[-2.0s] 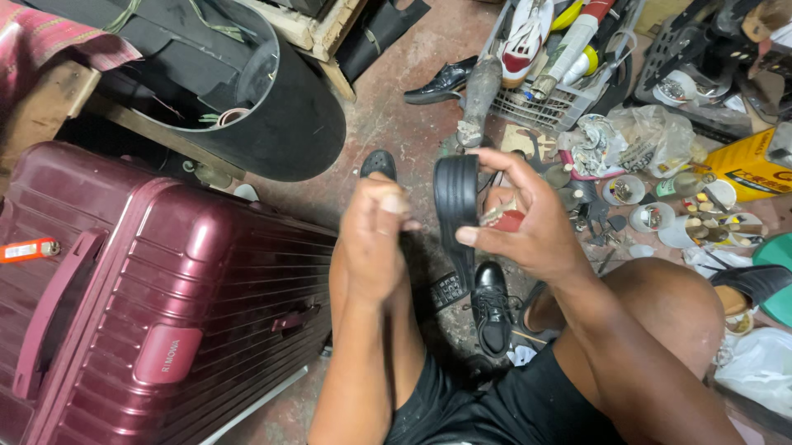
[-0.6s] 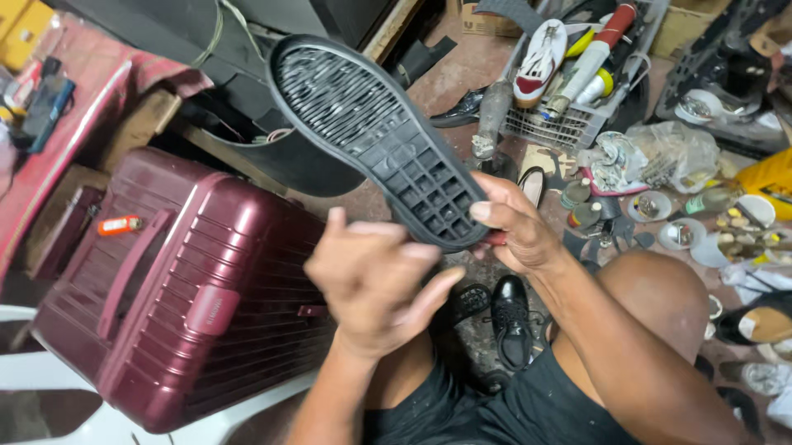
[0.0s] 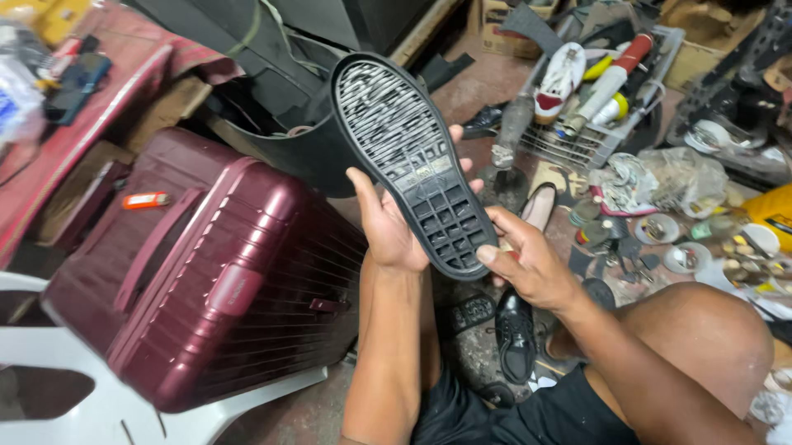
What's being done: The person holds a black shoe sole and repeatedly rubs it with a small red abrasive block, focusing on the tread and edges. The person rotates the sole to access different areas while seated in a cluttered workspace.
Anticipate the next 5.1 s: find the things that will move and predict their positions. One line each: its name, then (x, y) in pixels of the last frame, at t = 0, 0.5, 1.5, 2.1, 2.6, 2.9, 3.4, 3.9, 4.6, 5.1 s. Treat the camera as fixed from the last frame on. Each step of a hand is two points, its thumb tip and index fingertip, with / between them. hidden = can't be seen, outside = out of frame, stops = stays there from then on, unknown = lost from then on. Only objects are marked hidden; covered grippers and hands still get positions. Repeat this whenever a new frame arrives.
black rubber shoe sole: (415, 164) (385, 171) (394, 198) (404, 191) (396, 187) (389, 196) (395, 192) (404, 179) (468, 122) (538, 90)
small red abrasive block: (518, 229) (517, 215) (510, 221) (513, 226) (505, 230) (507, 233) (497, 249) (495, 244) hidden hidden
left hand: (342, 167)/(431, 121) (359, 196)/(395, 167) (354, 179)/(411, 150) (353, 190)/(420, 154) (345, 187)/(405, 150) (346, 184)/(396, 151) (343, 193)/(401, 150) (357, 183)/(395, 155) (385, 363)/(409, 351) (398, 407)/(383, 367)
right hand: (481, 250)/(466, 221) (507, 233)/(503, 201) (493, 228)/(494, 201) (493, 234)/(496, 209) (491, 238)/(492, 213) (495, 236)/(496, 217) (468, 252)/(470, 235) (469, 240)/(468, 243) (527, 224)/(516, 183) (549, 220)/(570, 176)

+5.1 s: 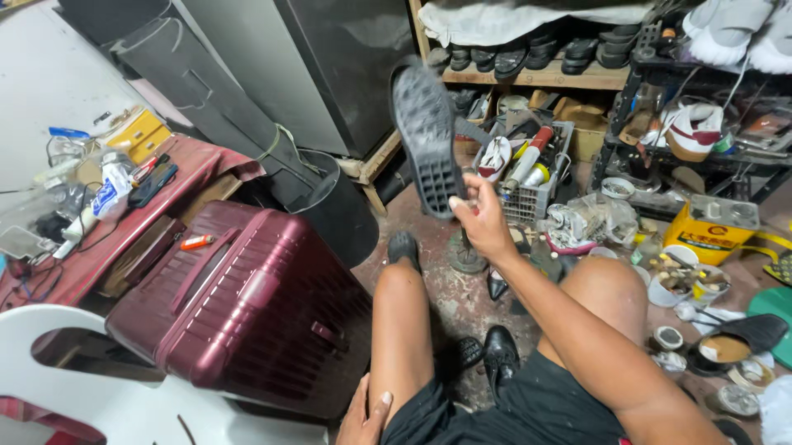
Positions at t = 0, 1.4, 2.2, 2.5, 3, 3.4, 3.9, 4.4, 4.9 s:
black rubber shoe sole: (428, 138) (406, 203) (395, 237) (408, 243) (414, 244) (413, 245) (427, 253) (405, 244) (411, 247)
small red abrasive block: hidden (462, 275) (467, 243) (422, 233) (410, 234) (414, 244) (414, 236) (417, 249) (416, 242)
left hand: (385, 393)/(371, 370) (377, 246)/(383, 238) (370, 238)/(401, 231) (377, 235)/(402, 219) (386, 231)/(396, 213) (390, 237)/(404, 220) (400, 240)/(434, 240) (378, 231)/(377, 216) (386, 239)/(395, 222)
right hand: (450, 202)/(456, 179) (443, 251)/(431, 245) (463, 228)/(459, 223) (421, 225)/(420, 220) (408, 224)/(408, 221) (410, 233)/(411, 234) (414, 226)/(413, 227) (416, 238)/(414, 236) (413, 245)/(411, 234)

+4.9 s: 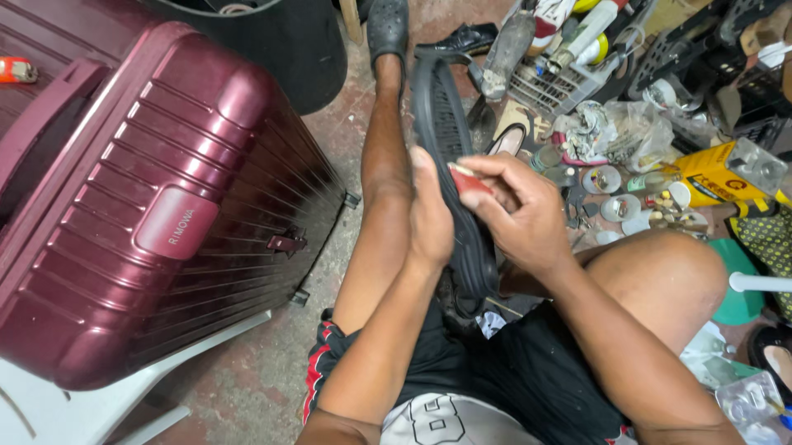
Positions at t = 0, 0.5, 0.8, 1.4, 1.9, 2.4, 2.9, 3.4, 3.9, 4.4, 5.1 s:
black rubber shoe sole: (450, 179) (456, 179) (448, 178) (449, 181) (427, 158) (440, 173) (441, 174) (449, 182) (428, 167) (436, 172) (436, 174)
small red abrasive block: (469, 183) (466, 143) (466, 174) (467, 179) (473, 204) (448, 166) (459, 186) (454, 164) (453, 191) (460, 191) (455, 177)
left hand: (415, 155)/(429, 113) (429, 161)/(427, 115) (424, 164)/(418, 121) (427, 165)/(415, 118) (390, 144)/(431, 126) (409, 147)/(416, 89) (416, 157)/(415, 119) (420, 156)/(424, 115) (380, 146)/(441, 147) (406, 148)/(394, 97) (405, 151)/(441, 132)
right hand: (464, 189)/(463, 160) (463, 163)/(467, 135) (459, 183)/(455, 161) (459, 179)/(459, 159) (460, 215)/(454, 198) (455, 172)/(448, 159) (454, 184)/(451, 173) (467, 169)/(456, 162) (462, 204)/(456, 173) (447, 203)/(448, 171) (448, 183)/(447, 161)

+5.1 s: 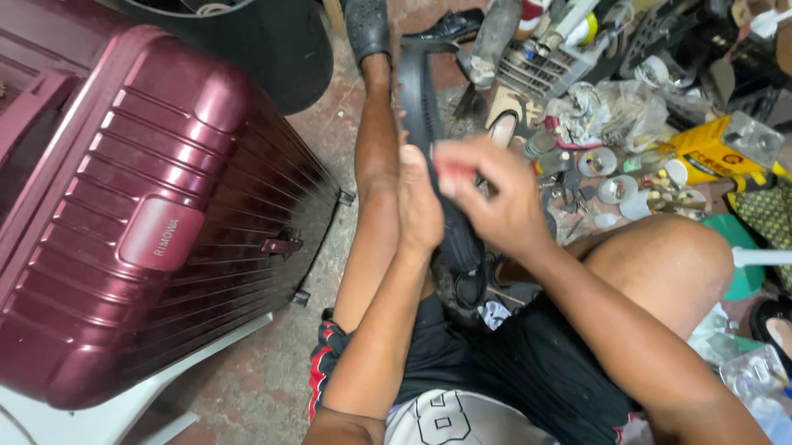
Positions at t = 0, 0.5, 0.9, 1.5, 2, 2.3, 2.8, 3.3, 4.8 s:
black rubber shoe sole: (434, 167) (448, 173) (458, 169) (429, 163) (429, 157) (425, 160) (415, 162) (406, 167) (423, 178)
small red abrasive block: (453, 169) (457, 150) (463, 126) (465, 194) (467, 198) (456, 206) (455, 225) (523, 145) (539, 150)
left hand: (402, 145)/(437, 124) (417, 152)/(429, 116) (437, 165)/(422, 114) (402, 149)/(400, 112) (396, 140)/(404, 98) (391, 140)/(397, 100) (364, 133)/(426, 120) (338, 135)/(429, 111) (351, 155)/(452, 123)
right hand: (446, 175)/(445, 153) (454, 157)/(450, 133) (467, 148)/(464, 129) (455, 203)/(446, 180) (486, 188)/(448, 148) (466, 192)/(431, 153) (461, 209)/(427, 180) (526, 161)/(518, 115) (540, 155)/(514, 134)

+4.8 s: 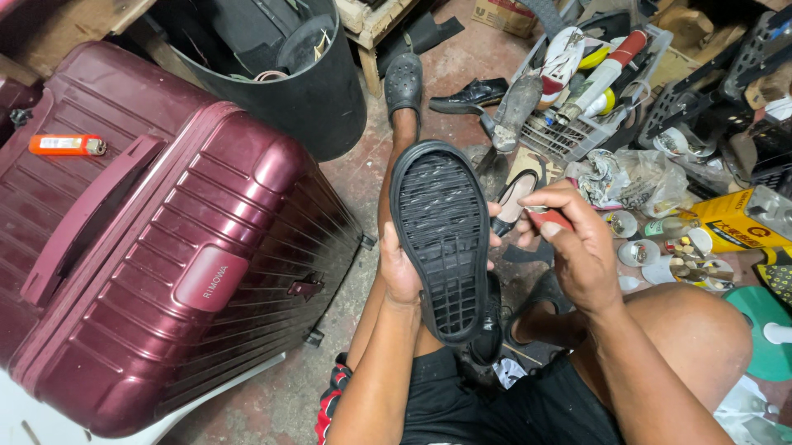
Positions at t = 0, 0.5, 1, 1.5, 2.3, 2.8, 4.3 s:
black rubber shoe sole: (443, 241) (481, 253) (488, 271) (493, 272) (469, 315) (409, 349) (391, 355)
small red abrasive block: (548, 220) (578, 237) (585, 223) (582, 238) hidden hidden (443, 212)
left hand: (380, 220)/(469, 192) (436, 250)/(500, 209) (458, 259)/(500, 243) (460, 262)/(512, 242) (445, 261)/(491, 281) (366, 294)/(426, 303) (337, 300)/(408, 310)
right hand: (549, 225)/(526, 205) (537, 217)/(559, 209) (534, 219)/(547, 212) (551, 215)/(557, 208) (494, 214)/(509, 212) (398, 254)/(402, 245) (419, 204)/(423, 212)

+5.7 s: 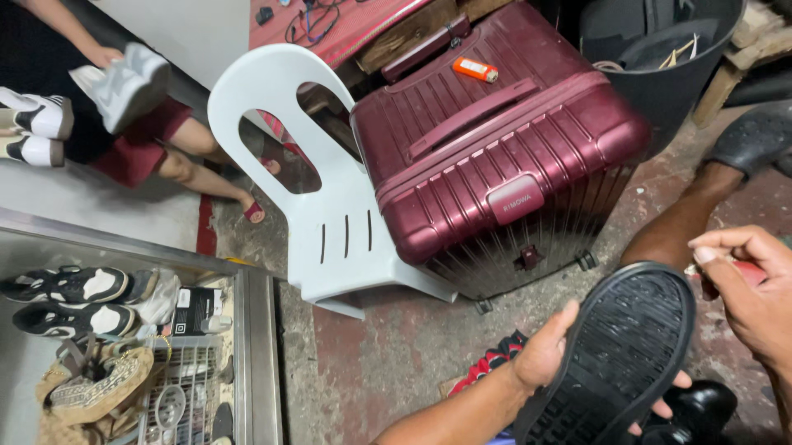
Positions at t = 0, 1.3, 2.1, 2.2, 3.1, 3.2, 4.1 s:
black rubber shoe sole: (613, 362) (619, 362) (617, 364) (615, 361) (609, 352) (606, 347) (649, 374)
small red abrasive block: (738, 273) (765, 297) (756, 294) (755, 292) (762, 286) (774, 273) outside
left hand: (568, 291)/(652, 341) (568, 286)/(668, 344) (566, 288)/(660, 342) (568, 286)/(659, 341) (559, 274)/(650, 319) (561, 272)/(648, 321) (614, 299)/(708, 328)
right hand: (700, 249)/(699, 248) (759, 272)/(745, 258) (757, 268)/(748, 263) (757, 268)/(748, 263) (765, 269)/(757, 265) (773, 275)/(767, 260) outside

